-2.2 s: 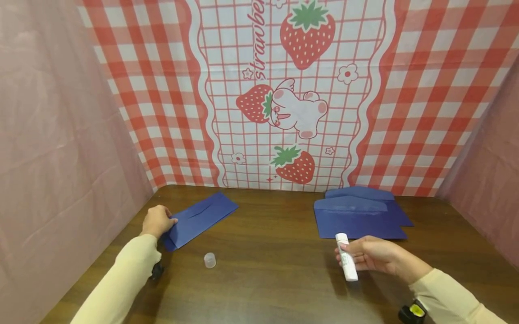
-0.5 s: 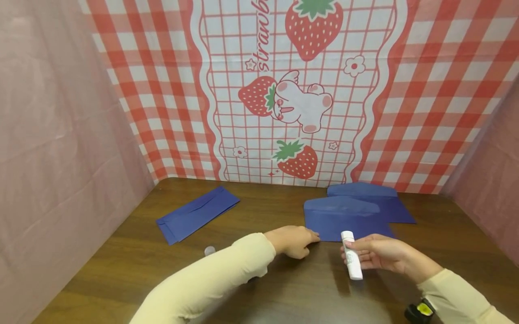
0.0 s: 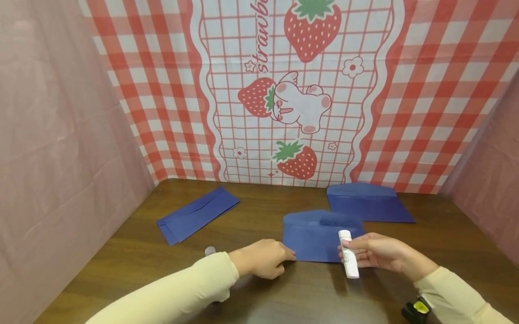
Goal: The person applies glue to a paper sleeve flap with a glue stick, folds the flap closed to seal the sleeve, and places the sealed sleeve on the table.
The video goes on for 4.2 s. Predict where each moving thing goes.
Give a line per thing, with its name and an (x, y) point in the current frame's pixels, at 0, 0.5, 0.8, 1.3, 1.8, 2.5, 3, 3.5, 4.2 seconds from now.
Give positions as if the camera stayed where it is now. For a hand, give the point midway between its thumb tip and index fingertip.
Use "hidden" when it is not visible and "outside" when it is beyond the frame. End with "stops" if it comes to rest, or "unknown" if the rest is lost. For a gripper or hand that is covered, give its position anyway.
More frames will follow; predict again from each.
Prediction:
white glue stick: (349, 254) (341, 255) (338, 254) (324, 244) (290, 236) (263, 235) (262, 236) (274, 235) (294, 235)
blue paper envelope: (324, 239) (313, 259) (306, 265) stops
left hand: (294, 260) (276, 275) (274, 281) (270, 268) stops
right hand: (346, 247) (337, 248) (334, 248) (321, 238) (289, 230) (266, 229) (264, 235) (275, 234) (295, 235)

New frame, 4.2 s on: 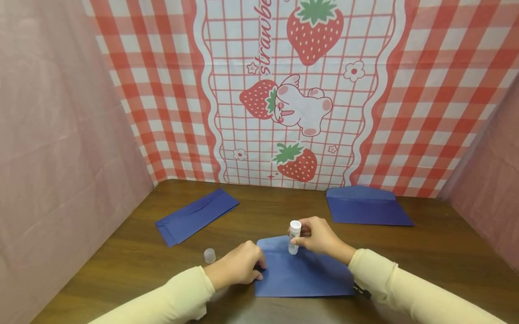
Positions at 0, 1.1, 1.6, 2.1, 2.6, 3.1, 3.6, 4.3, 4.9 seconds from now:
white glue stick: (294, 237) (332, 236) (333, 234) (289, 231) (264, 238) (269, 239) (283, 240) (299, 239) (314, 240)
right hand: (295, 237) (331, 235) (331, 234) (290, 230) (266, 237) (271, 238) (284, 238) (299, 239) (314, 240)

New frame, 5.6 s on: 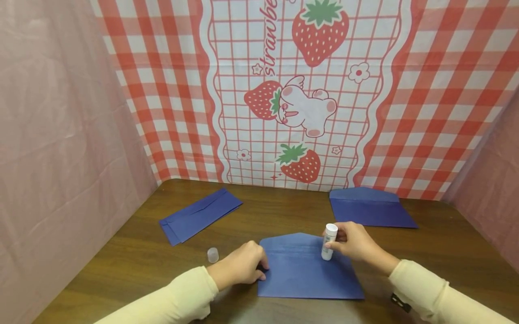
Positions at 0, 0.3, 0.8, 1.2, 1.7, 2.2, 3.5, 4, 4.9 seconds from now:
white glue stick: (329, 241) (331, 242) (335, 241) (336, 239) (297, 242) (273, 243) (311, 245) (327, 245) (342, 244)
right hand: (327, 241) (330, 242) (334, 241) (334, 237) (298, 240) (275, 243) (311, 244) (327, 245) (341, 244)

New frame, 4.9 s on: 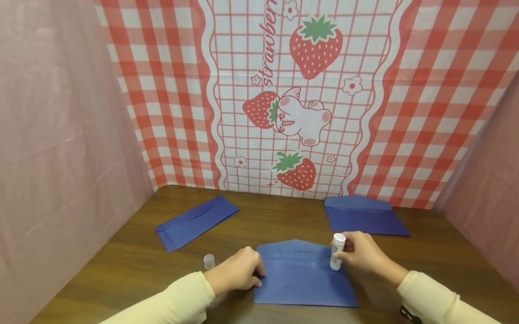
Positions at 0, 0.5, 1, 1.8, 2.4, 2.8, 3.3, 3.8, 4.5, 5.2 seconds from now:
white glue stick: (337, 251) (313, 238) (272, 240) (268, 243) (284, 243) (295, 244) (315, 244) (332, 244) (334, 240) (317, 234)
right hand: (336, 251) (312, 239) (274, 239) (270, 244) (285, 243) (297, 244) (314, 245) (331, 245) (334, 236) (312, 229)

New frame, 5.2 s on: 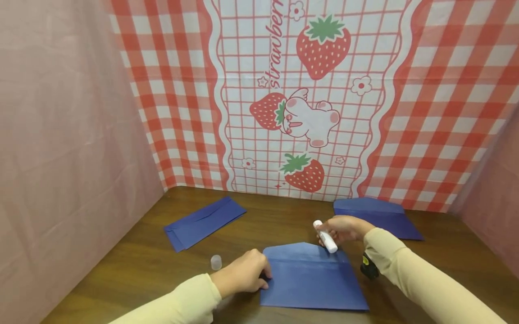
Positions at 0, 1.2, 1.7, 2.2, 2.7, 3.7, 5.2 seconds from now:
white glue stick: (325, 237) (329, 265) (329, 265) (328, 263) (305, 262) (317, 263) (336, 264)
left hand: (274, 281) (277, 281) (293, 259) (296, 266) (296, 265) (299, 263) (287, 265)
right hand: (320, 231) (326, 262) (326, 261) (322, 259) (303, 256) (312, 256) (332, 260)

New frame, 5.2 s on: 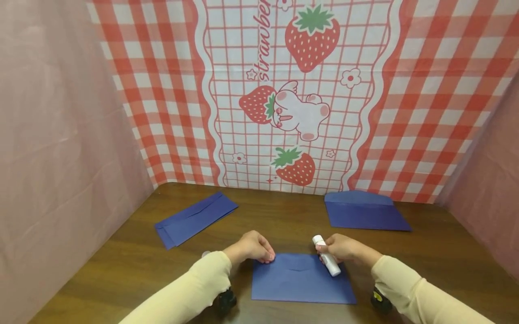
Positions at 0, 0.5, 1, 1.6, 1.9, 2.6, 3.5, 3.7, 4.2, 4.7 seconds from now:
white glue stick: (326, 256) (327, 255) (329, 252) (345, 239) (359, 240) (372, 233) (369, 213) (368, 216) (363, 222) (358, 236)
blue paper envelope: (301, 277) (301, 276) (302, 277) (298, 273) (296, 269) (250, 214) (201, 211) (198, 213) stops
blue paper envelope: (366, 212) (366, 212) (366, 212) (366, 212) (366, 212) (366, 212) (364, 211) (364, 211) (360, 213) (342, 223)
left hand: (278, 258) (276, 257) (274, 263) (270, 264) (267, 255) (226, 204) (177, 208) (174, 213) (175, 216) (223, 208)
right hand: (322, 252) (323, 251) (324, 247) (342, 232) (356, 233) (367, 228) (373, 218) (372, 221) (368, 227) (354, 236)

